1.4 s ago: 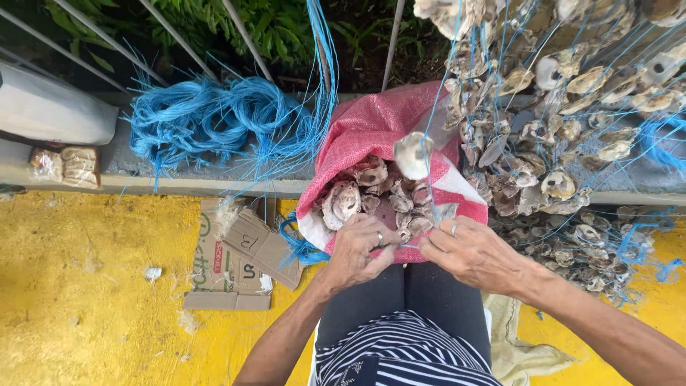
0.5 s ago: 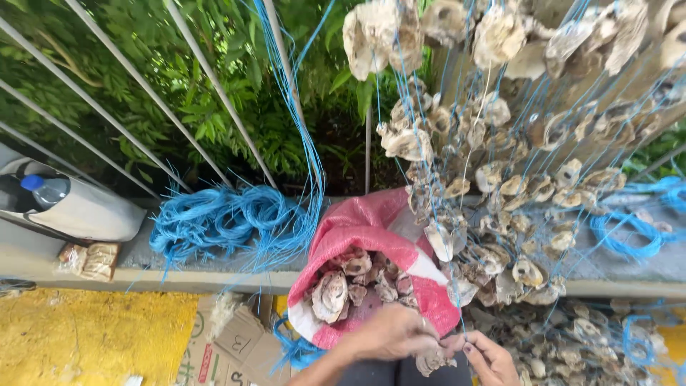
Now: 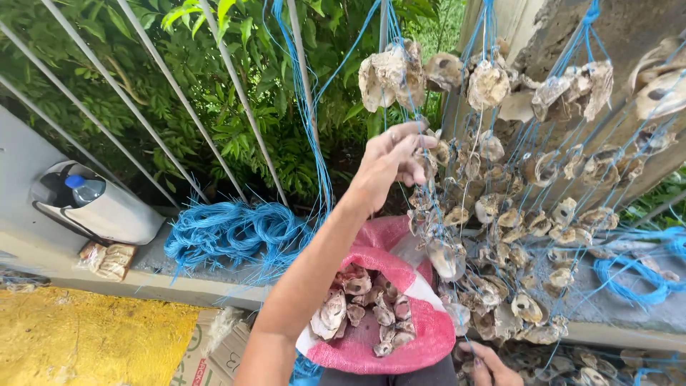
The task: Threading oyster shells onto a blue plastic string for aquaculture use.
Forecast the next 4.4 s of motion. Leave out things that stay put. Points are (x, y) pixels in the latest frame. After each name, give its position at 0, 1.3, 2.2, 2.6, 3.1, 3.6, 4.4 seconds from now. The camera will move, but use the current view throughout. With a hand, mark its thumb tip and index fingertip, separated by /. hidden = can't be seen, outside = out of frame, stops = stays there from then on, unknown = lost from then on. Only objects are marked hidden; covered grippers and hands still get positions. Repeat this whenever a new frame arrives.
blue plastic string: hidden (375, 7) (347, 67) (344, 29) (364, 99) (387, 112) (556, 279)
left hand: (409, 137)/(419, 125) (369, 16)/(362, 5) (405, 81)/(408, 88) (340, 61)/(346, 62) (351, 129)/(357, 136) (332, 172)/(336, 173) (294, 246)/(288, 234)
right hand: (477, 358)/(468, 346) (494, 316)/(495, 297) (413, 218)/(411, 187) (375, 224)/(364, 205) (389, 183)/(382, 163) (391, 146)/(371, 146) (570, 349)/(558, 347)

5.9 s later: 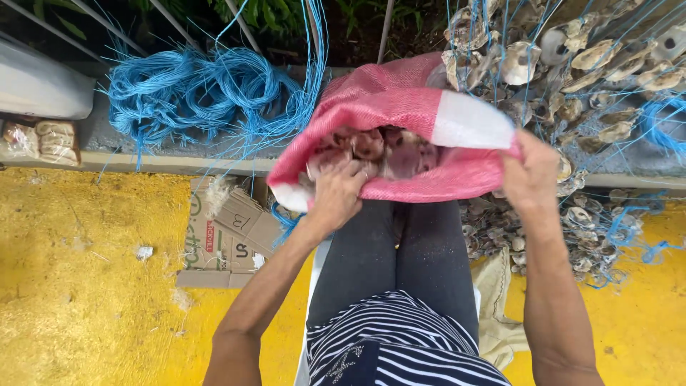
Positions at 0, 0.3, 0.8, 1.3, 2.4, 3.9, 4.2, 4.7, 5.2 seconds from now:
pink woven sack of shells: (391, 139) (404, 155) (406, 154) (407, 158) (392, 150) (384, 156) stops
blue plastic string: (498, 96) (521, 112) (484, 127) (483, 129) (474, 130) (498, 180) (498, 179) (491, 179) (482, 181)
left hand: (359, 193)/(376, 177) (389, 245)/(402, 231) (416, 264)/(403, 245) (419, 181)/(416, 179) (385, 125)/(385, 114) (387, 200)/(386, 173) (386, 178)/(384, 165) (379, 183)/(386, 174) (373, 180)/(379, 174)
right hand: (502, 150)/(496, 141) (524, 160)/(527, 152) (514, 171)/(518, 162) (517, 175)/(519, 163) (496, 181)/(503, 175) (466, 198)/(462, 194) (468, 198)/(464, 194) (465, 204)/(454, 205) (441, 226)/(433, 225)

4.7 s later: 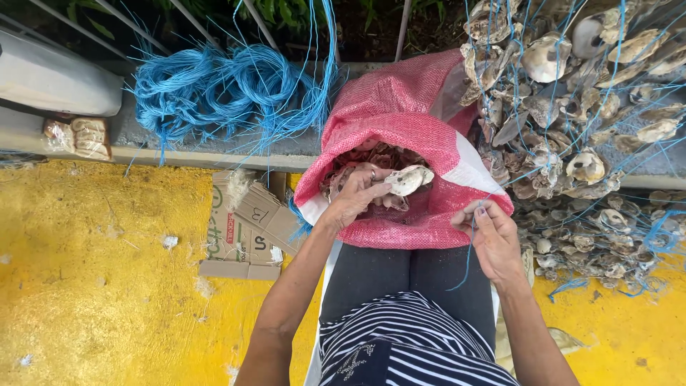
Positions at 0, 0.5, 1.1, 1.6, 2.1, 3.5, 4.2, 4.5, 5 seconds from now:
blue plastic string: (509, 186) (500, 187) (495, 192) (492, 190) (492, 190) (501, 197) stops
rough cream oyster shell: hidden hidden hidden hidden hidden hidden hidden (346, 182) (366, 181)
left hand: (391, 187)/(399, 177) (385, 184)/(391, 177) (372, 193)/(368, 179) (386, 167)/(376, 157) (344, 191)/(349, 176) (365, 184)/(359, 173) (346, 174)/(349, 155) (343, 171)/(343, 158) (360, 175)/(365, 160)
right hand: (480, 211)/(469, 212) (455, 232)/(447, 231) (462, 228)/(452, 226) (454, 230)/(445, 228) (454, 232)/(446, 227) (453, 263)/(445, 259) (456, 255)/(446, 251) (450, 255)/(442, 250) (450, 255)/(441, 249)

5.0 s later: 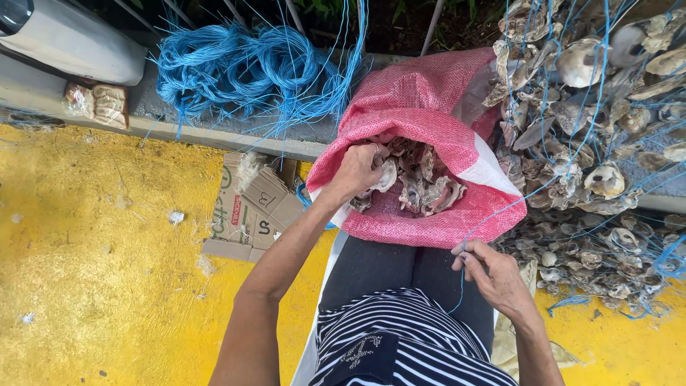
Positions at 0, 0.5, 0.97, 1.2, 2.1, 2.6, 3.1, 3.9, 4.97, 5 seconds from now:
blue plastic string: (520, 200) (521, 201) (520, 201) (519, 201) (515, 195) (517, 197) (515, 196) (500, 186) stops
rough cream oyster shell: (385, 175) (400, 178) (394, 184) (395, 186) hidden hidden hidden hidden hidden hidden
round gray cupped shell: hidden hidden hidden hidden (382, 180) (398, 179) (396, 177) hidden hidden hidden
left hand: (379, 169)/(386, 154) (396, 173)/(406, 162) (378, 176)/(417, 168) (384, 175)/(416, 170) (369, 174)/(370, 163) (389, 173)/(392, 168) (388, 169)/(393, 165) (362, 183)/(375, 174) (358, 203)/(355, 192) (358, 200)/(355, 192)

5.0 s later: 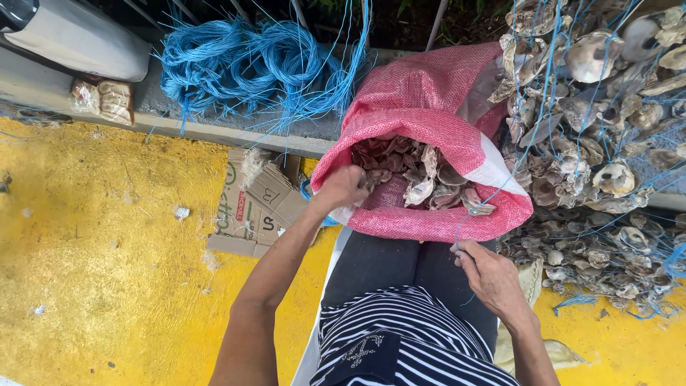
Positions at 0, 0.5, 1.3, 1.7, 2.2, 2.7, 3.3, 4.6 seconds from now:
small gray oyster shell: (364, 182) (396, 173) hidden hidden hidden hidden hidden hidden
pale ridged oyster shell: (418, 192) (418, 192) (418, 192) (418, 192) (418, 192) (418, 192) (407, 201) (407, 201)
left hand: (361, 196)/(358, 187) (385, 180)/(389, 175) (388, 182)/(394, 175) (370, 188)/(362, 181) (381, 175)/(388, 171) (399, 199)/(407, 196) (364, 170)/(376, 159) (400, 170)/(404, 167)

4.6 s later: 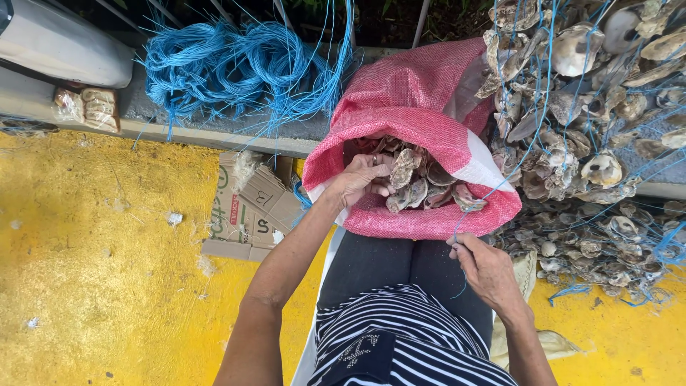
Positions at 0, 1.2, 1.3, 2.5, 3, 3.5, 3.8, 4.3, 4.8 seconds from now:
blue plastic string: (504, 182) (502, 182) (502, 183) (501, 180) (502, 176) (502, 176) (503, 171) (509, 183) (464, 112)
left hand: (393, 167)/(397, 165) (347, 157)/(351, 149) (348, 157)/(351, 150) (359, 121)/(364, 111) (362, 134)/(375, 116) (392, 180)/(400, 172) (356, 135)/(356, 114) (374, 125)/(373, 115) (386, 117)/(387, 100)
right hand: (458, 248)/(453, 238) (458, 249)/(453, 240) (458, 249)/(453, 240) (457, 247)/(452, 238) (454, 248)/(450, 238) (455, 247)/(451, 237) (456, 247)/(452, 237) (453, 241)/(447, 233) (425, 161)/(425, 121)

